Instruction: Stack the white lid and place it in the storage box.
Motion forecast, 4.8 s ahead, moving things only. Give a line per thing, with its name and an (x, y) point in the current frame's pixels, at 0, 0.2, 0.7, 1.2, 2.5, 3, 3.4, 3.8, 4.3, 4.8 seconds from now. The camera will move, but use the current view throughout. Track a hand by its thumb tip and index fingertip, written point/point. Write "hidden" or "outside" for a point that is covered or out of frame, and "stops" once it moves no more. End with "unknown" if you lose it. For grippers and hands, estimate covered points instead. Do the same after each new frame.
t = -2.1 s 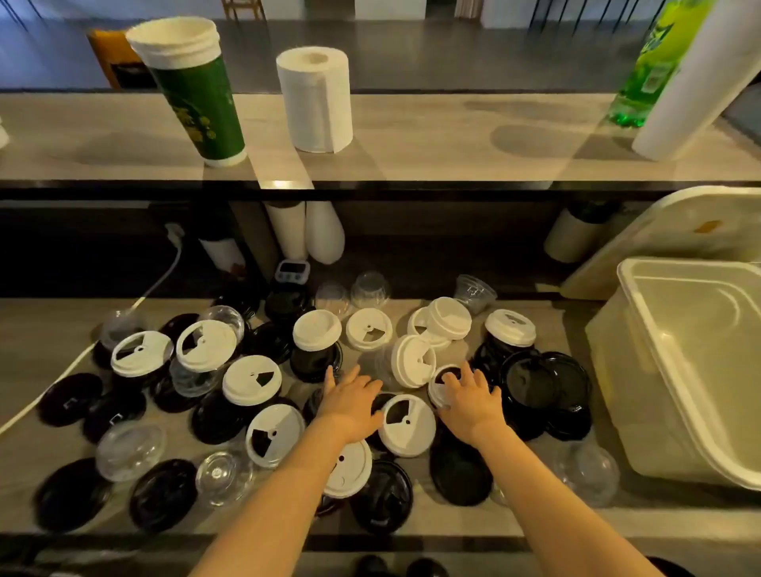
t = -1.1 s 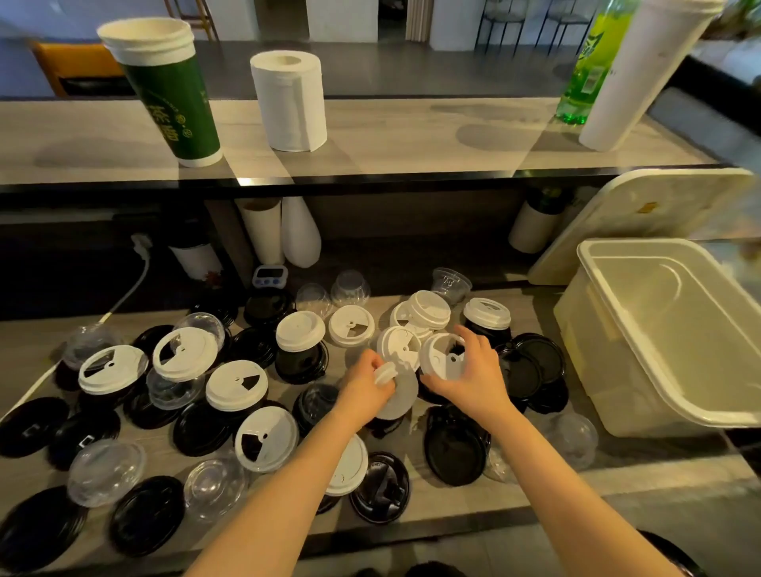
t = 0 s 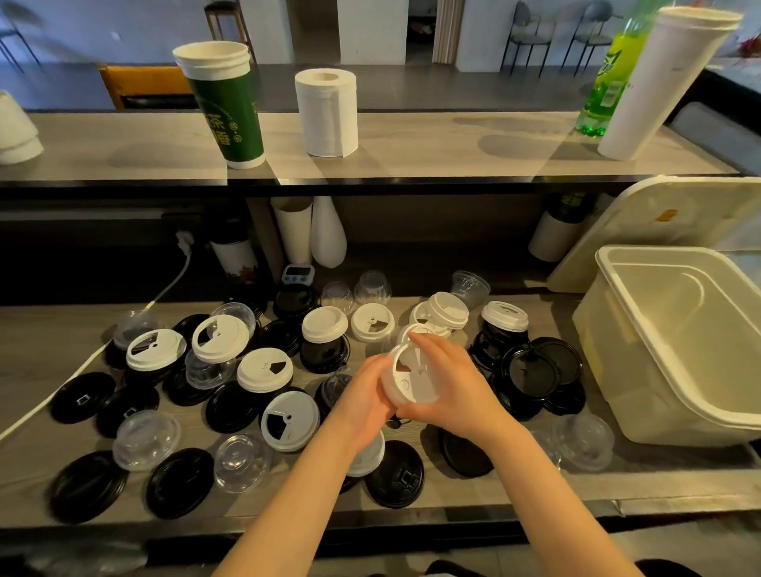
white cup lid: (415, 372) (417, 378) (384, 391) (273, 412) hidden hidden hidden hidden hidden hidden
white cup lid: (364, 451) (364, 451) (364, 451) (355, 443) (360, 410) (363, 410) (386, 388) (393, 393) (404, 389) hidden
white cup lid: (290, 420) (290, 420) (290, 420) (290, 420) (290, 420) (290, 420) (294, 418) (300, 406) (373, 387) (466, 384)
left hand: (394, 359)/(414, 358) (403, 377)/(413, 363) (370, 390)/(372, 372) (266, 408)/(253, 400) (344, 411)/(348, 392) (333, 408)/(330, 392) (307, 437)/(279, 391) (318, 426)/(282, 377) (388, 416)/(362, 342) (449, 384)/(436, 350)
right hand: (392, 409)/(408, 329) (399, 417)/(409, 333) (400, 382)/(397, 366) (358, 456)/(363, 403) (355, 426)/(361, 369) (368, 408)/(372, 388) (390, 384)/(397, 374) (401, 392)/(402, 384) (408, 368)/(390, 365) (483, 377)/(471, 363)

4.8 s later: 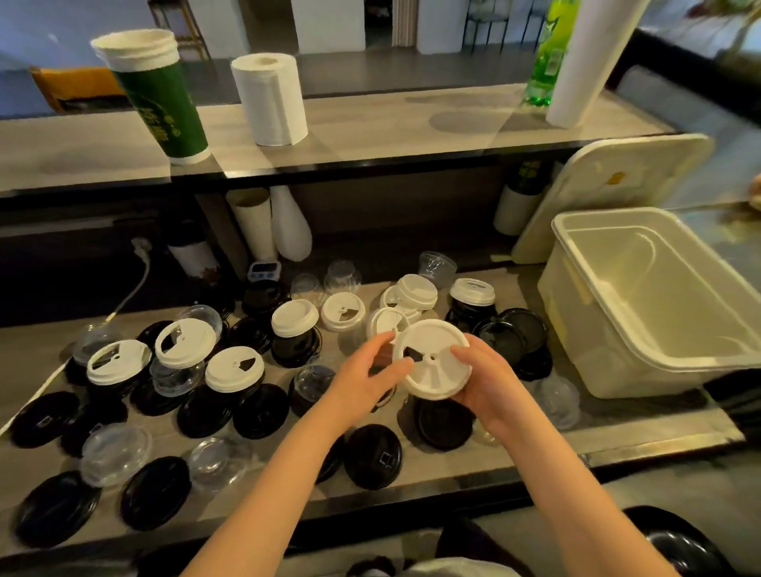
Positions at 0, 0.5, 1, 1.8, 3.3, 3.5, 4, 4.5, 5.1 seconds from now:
white cup lid: (432, 358) (606, 286) (686, 227) (582, 279) (606, 288) stops
left hand: (414, 359)/(401, 328) (560, 300)/(552, 277) (651, 228)/(632, 231) (599, 258)/(565, 227) (617, 270)/(586, 236) (616, 271)/(587, 236) (481, 262)/(464, 249) (426, 282)/(404, 265) (432, 299)/(410, 269)
right hand: (447, 350)/(436, 337) (600, 289)/(588, 277) (664, 249)/(677, 205) (572, 308)/(577, 279) (614, 319)/(596, 288) (617, 301)/(607, 271) (552, 249)/(542, 235) (473, 287)/(481, 278) (468, 281)/(483, 257)

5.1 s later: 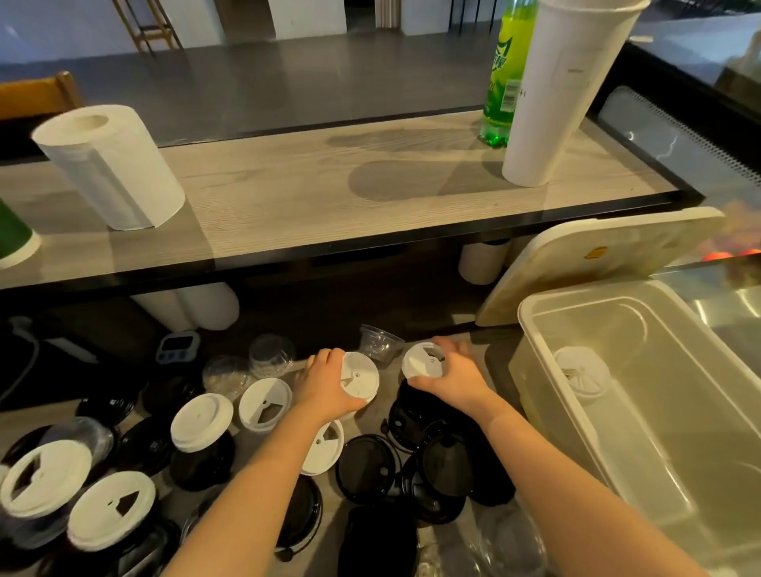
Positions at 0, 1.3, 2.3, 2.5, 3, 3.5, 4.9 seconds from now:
white cup lid: (424, 363) (343, 459) (207, 447) (218, 440) (277, 445) hidden hidden
white cup lid: (356, 377) (341, 466) hidden hidden hidden hidden hidden
white cup lid: (320, 445) hidden (301, 440) (301, 429) (306, 441) (456, 428) (598, 359)
left hand: (367, 396)/(344, 353) (319, 457)/(321, 419) (188, 455)/(170, 430) (202, 447)/(194, 420) (258, 433)/(269, 413) (439, 417)/(434, 388) (595, 388)/(558, 322)
right hand: (409, 377)/(433, 336) (363, 454)/(354, 405) (305, 474)/(291, 402) (299, 466)/(304, 393) (283, 493)/(304, 406) (443, 485)/(462, 373) (586, 378)/(604, 348)

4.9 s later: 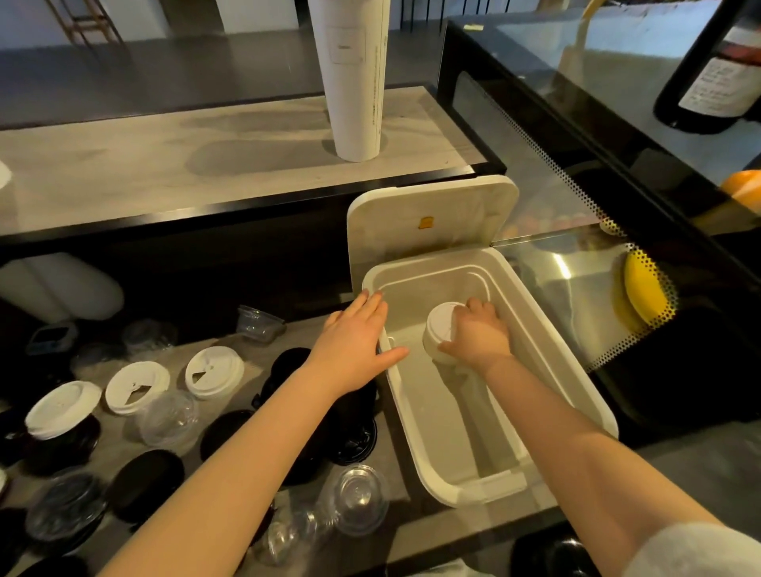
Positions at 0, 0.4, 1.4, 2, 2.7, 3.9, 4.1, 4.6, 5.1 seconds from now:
white cup lid: (214, 371) (214, 371) (214, 371) (205, 375) (185, 354) (458, 318) (451, 319) (446, 320) (461, 323)
white cup lid: (137, 387) (137, 387) (138, 387) (151, 386) (126, 368) (349, 319) (352, 314) (355, 315) (431, 298)
left hand: (409, 344)/(388, 288) (393, 341)/(379, 289) (124, 406)/(114, 384) (137, 409)/(138, 354) (123, 393)/(96, 341) (371, 347)/(345, 309) (376, 337)/(348, 305) (381, 340)/(349, 295) (450, 325)/(424, 272)
right hand: (436, 342)/(457, 315) (433, 336)/(453, 307) (213, 394)/(228, 369) (197, 402)/(199, 346) (157, 384)/(195, 322) (435, 334)/(475, 304) (433, 333)/(466, 301) (431, 335)/(449, 316) (462, 334)/(471, 307)

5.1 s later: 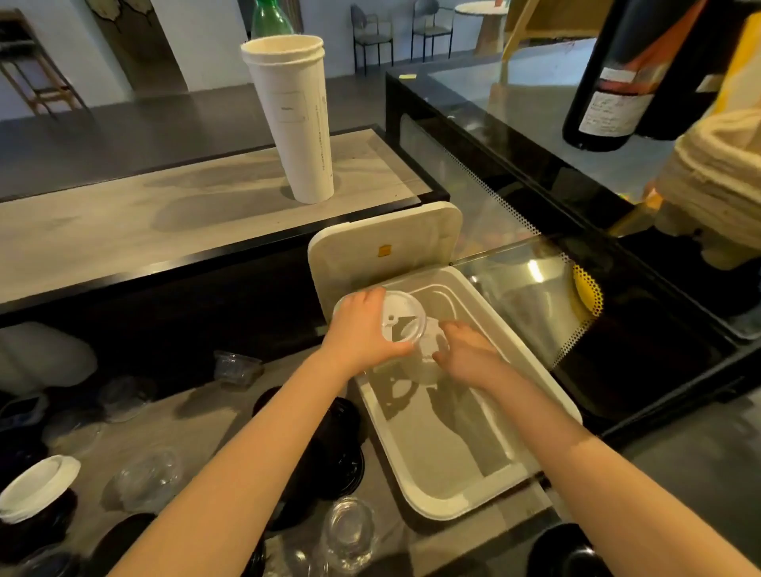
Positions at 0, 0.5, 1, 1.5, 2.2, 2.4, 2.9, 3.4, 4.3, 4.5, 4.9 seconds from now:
white cup lid: (398, 319) (436, 333) (427, 330) stops
white cup lid: (37, 487) (37, 487) (37, 487) (37, 487) (37, 487) (37, 487) (41, 482) (37, 468) outside outside (9, 507)
small transparent plastic cup: outside outside outside outside outside outside outside outside outside (33, 549) (82, 491)
left hand: (417, 341)/(389, 295) (442, 360)/(429, 316) (398, 356)/(415, 322) (359, 337)/(362, 308) (42, 528)/(49, 496) outside outside outside outside outside outside
right hand: (433, 349)/(439, 322) (458, 363)/(454, 328) (461, 382)/(446, 327) (420, 360)/(414, 330) (123, 501)/(128, 470) (72, 519)/(86, 489) (11, 488)/(57, 467) (29, 466)/(44, 454) outside/(44, 531) outside/(40, 514) (57, 520)/(93, 445)

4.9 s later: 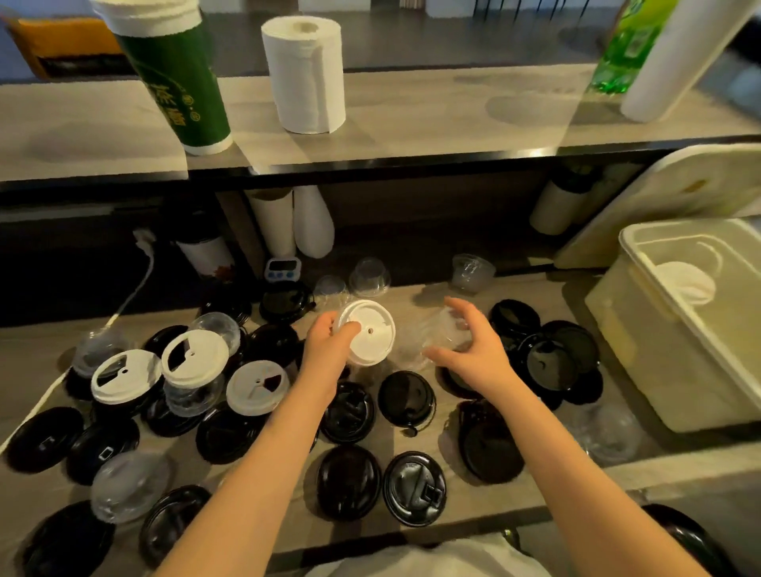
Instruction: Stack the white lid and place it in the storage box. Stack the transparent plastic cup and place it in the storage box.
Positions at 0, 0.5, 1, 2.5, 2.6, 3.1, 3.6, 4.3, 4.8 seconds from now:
white cup lid: (365, 332) (574, 289) (663, 278) outside (758, 269) (694, 279) (700, 278) stops
small transparent plastic cup: (445, 332) (702, 289) (709, 348) (722, 333) (722, 333) (722, 333) hidden hidden hidden
left hand: (356, 322)/(356, 316) (571, 276)/(576, 266) (666, 266)/(664, 256) outside (749, 246)/(709, 241) (699, 292)/(657, 243) (649, 285)/(619, 251) (435, 327)/(404, 300) (432, 353)/(405, 313)
right hand: (422, 349)/(440, 299) (672, 303)/(713, 254) (714, 344)/(711, 295) (759, 304)/outside (747, 295)/(757, 233) (685, 301)/(684, 266) (696, 280)/(694, 246) (522, 301)/(516, 277) (484, 286)/(488, 267)

